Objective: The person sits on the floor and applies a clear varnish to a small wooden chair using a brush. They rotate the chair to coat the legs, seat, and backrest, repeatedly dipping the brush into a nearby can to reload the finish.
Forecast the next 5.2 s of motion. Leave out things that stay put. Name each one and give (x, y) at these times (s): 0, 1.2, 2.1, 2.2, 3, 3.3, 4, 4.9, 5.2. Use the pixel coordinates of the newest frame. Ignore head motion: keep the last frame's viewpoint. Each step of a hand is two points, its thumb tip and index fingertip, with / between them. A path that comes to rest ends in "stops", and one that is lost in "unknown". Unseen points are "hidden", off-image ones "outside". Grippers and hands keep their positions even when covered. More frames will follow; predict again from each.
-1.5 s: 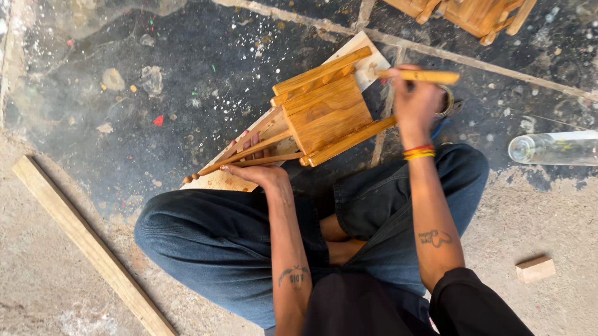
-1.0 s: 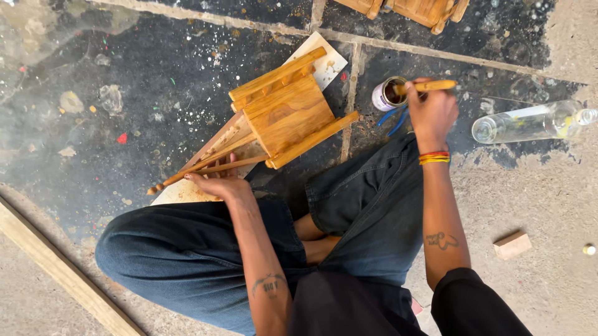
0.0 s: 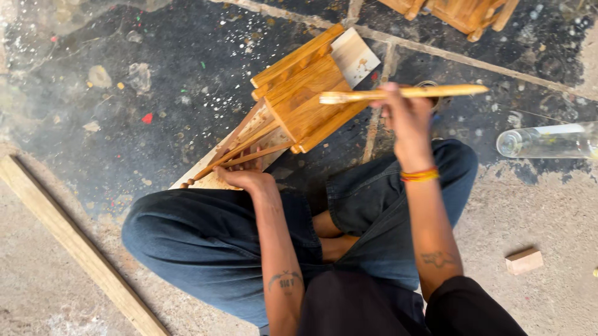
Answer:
small wooden chair with pointed back: (299, 107) (300, 97) (288, 100) (283, 102) (276, 92) (285, 103) (287, 105) (307, 103) (309, 106)
yellow-handled paintbrush: (402, 93) (319, 99) (366, 60) (321, 78) (282, 109) (480, 90) (494, 109) (383, 82) (389, 88)
left hand: (214, 170)/(224, 152) (225, 168)/(228, 158) (205, 164)/(214, 149) (200, 163)/(210, 147) (194, 159)/(204, 146) (201, 165)/(208, 151) (204, 164)/(211, 150) (219, 164)/(225, 153) (216, 168)/(223, 156)
right hand: (390, 89)/(382, 94) (295, 107)/(300, 104) (343, 61)/(349, 58) (307, 83)/(314, 82) (272, 116)/(271, 115) (454, 82)/(454, 82) (477, 96)/(472, 100) (362, 84)/(366, 82) (366, 86)/(373, 83)

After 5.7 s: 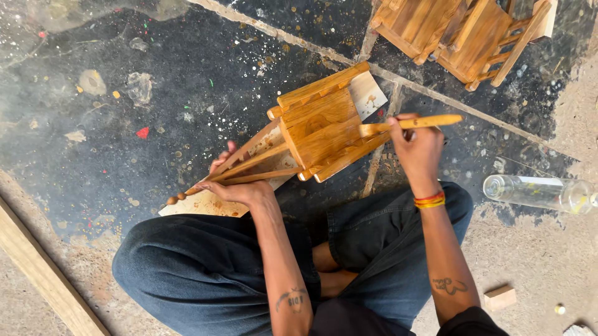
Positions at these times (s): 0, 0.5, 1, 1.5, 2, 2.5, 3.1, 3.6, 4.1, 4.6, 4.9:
small wooden chair with pointed back: (308, 133) (310, 136) (307, 138) (308, 138) (307, 136) (304, 133) (300, 135) (300, 135) (298, 136) (298, 141) (300, 136)
yellow-handled paintbrush: (410, 124) (383, 161) (350, 191) (347, 202) (364, 175) (354, 188) (343, 181) (375, 158) (393, 138) (358, 145) (375, 148)
left hand: (196, 189)/(222, 165) (185, 185)/(215, 159) (181, 185)/(212, 159) (183, 184)/(213, 159) (182, 184)/(212, 160) (179, 184)/(210, 161) (175, 184)/(207, 162) stops
right hand: (388, 120)/(393, 120) (357, 158)/(358, 156) (326, 182)/(330, 178) (323, 185)/(331, 181) (344, 166)/(346, 161) (332, 180)/(334, 176) (329, 173)/(329, 170) (362, 142)/(366, 142) (376, 129)/(379, 127) (340, 136)/(339, 140) (353, 128)/(358, 125)

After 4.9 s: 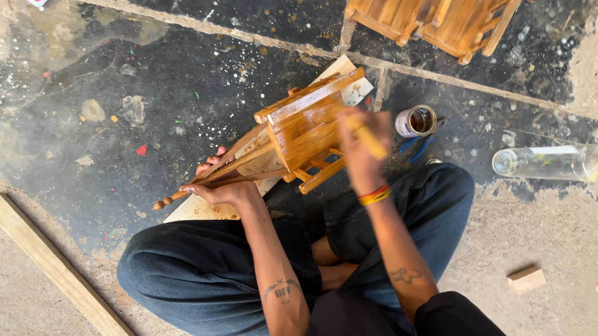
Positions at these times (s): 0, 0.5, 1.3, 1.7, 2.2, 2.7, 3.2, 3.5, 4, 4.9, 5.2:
yellow-handled paintbrush: (364, 136) (377, 115) (364, 143) (381, 135) (371, 148) (372, 143) (449, 123) (491, 134) (409, 126) (346, 167) (390, 130)
left hand: (181, 195)/(207, 172) (181, 195)/(209, 173) (180, 195)/(208, 173) (180, 194)/(208, 172) (178, 194)/(206, 172) (174, 194)/(201, 171) (172, 192)/(198, 170) (173, 193)/(198, 170) (181, 193)/(204, 172) (195, 195)/(219, 174) (194, 196)/(219, 173)
right hand: (340, 119)/(344, 116) (354, 102)/(358, 98) (345, 128)/(346, 129) (363, 125)/(366, 123) (352, 142)/(357, 142) (357, 141)/(356, 138) (439, 117)/(446, 118) (473, 121)/(469, 127) (400, 122)/(394, 128) (325, 155)/(329, 149) (369, 117)/(373, 113)

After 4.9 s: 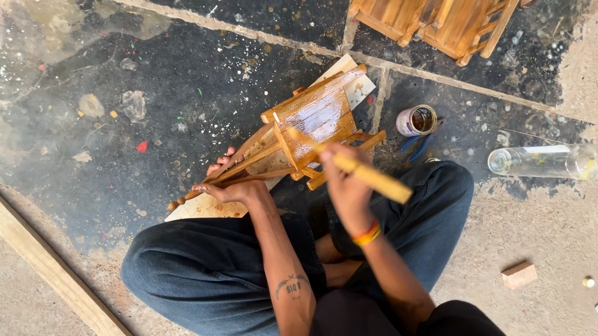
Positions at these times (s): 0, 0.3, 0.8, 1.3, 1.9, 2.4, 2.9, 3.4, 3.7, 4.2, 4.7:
small wooden chair with pointed back: (301, 131) (302, 131) (302, 132) (297, 136) (297, 134) (295, 132) (294, 132) (292, 132) (291, 133) (277, 127) (282, 116)
yellow-handled paintbrush: (349, 165) (392, 128) (394, 112) (362, 142) (357, 157) (339, 183) (331, 199) (349, 182) (385, 142) (409, 112) (452, 128)
left hand: (194, 193)/(219, 172) (194, 194)/(218, 172) (193, 195)/(219, 173) (190, 195)/(216, 173) (189, 196)/(215, 174) (187, 195)/(213, 173) (185, 196)/(213, 173) (184, 196)/(211, 174) (181, 193)/(208, 170) (163, 176)/(191, 153) (168, 158)/(185, 126)
right hand: (329, 153)/(333, 147) (371, 116)/(375, 111) (373, 102)/(375, 98) (345, 137)/(345, 133) (339, 149)/(341, 147) (320, 171)/(323, 166) (316, 180)/(319, 173) (331, 169)/(334, 166) (370, 135)/(370, 135) (395, 99)/(395, 96) (443, 115)/(438, 117)

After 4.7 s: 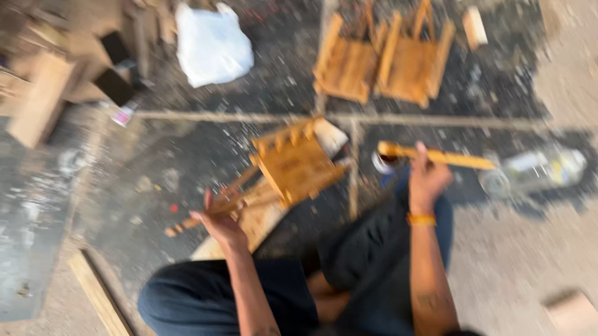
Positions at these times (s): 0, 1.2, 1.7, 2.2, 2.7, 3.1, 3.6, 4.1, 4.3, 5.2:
small wooden chair with pointed back: (283, 172) (280, 195) (280, 195) (269, 194) (271, 189) (272, 190) (276, 190) stops
yellow-handled paintbrush: (435, 156) (471, 154) (422, 170) (343, 203) (333, 207) (328, 203) (334, 179) (334, 183) (341, 189) (334, 188)
left hand: (192, 214)/(208, 190) (224, 238)/(240, 222) (261, 234)/(247, 219) (278, 230)/(259, 213) (281, 231)/(258, 217) (287, 231)/(260, 219) (286, 232)/(260, 221) (284, 232)/(258, 222) (284, 232)/(258, 224) (284, 233)/(259, 228)
right hand: (421, 146)/(421, 149) (452, 145)/(452, 148) (400, 170)/(401, 162) (311, 198)/(308, 191) (307, 198)/(302, 193) (311, 198)/(307, 191) (313, 181)/(308, 173) (309, 182)/(307, 178) (317, 193)/(320, 191) (312, 190)/(315, 187)

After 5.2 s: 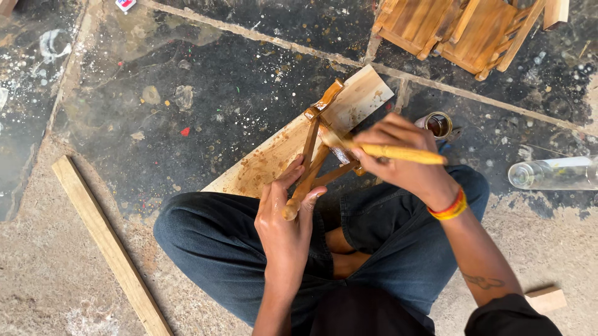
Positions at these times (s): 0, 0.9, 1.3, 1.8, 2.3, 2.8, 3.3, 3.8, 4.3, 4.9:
yellow-handled paintbrush: (385, 150) (315, 107) (333, 102) (388, 124) (379, 122) (385, 154) (377, 116) (371, 129) (383, 152) (389, 124)
left hand: (324, 188)/(297, 177) (318, 184)/(295, 172) (319, 185)/(294, 173) (312, 181)/(291, 170) (309, 181)/(288, 172) (306, 184)/(286, 173) (304, 186)/(285, 176) (302, 188)/(284, 177) (299, 190)/(281, 178) (277, 195)/(267, 181)
right hand: (358, 148)/(362, 145) (321, 135)/(337, 132) (334, 131)/(348, 131) (365, 138)/(374, 134) (358, 139)/(364, 134) (355, 150)/(357, 144) (339, 113)/(343, 107) (345, 125)/(349, 119) (359, 158)/(366, 155) (358, 142)/(360, 139)

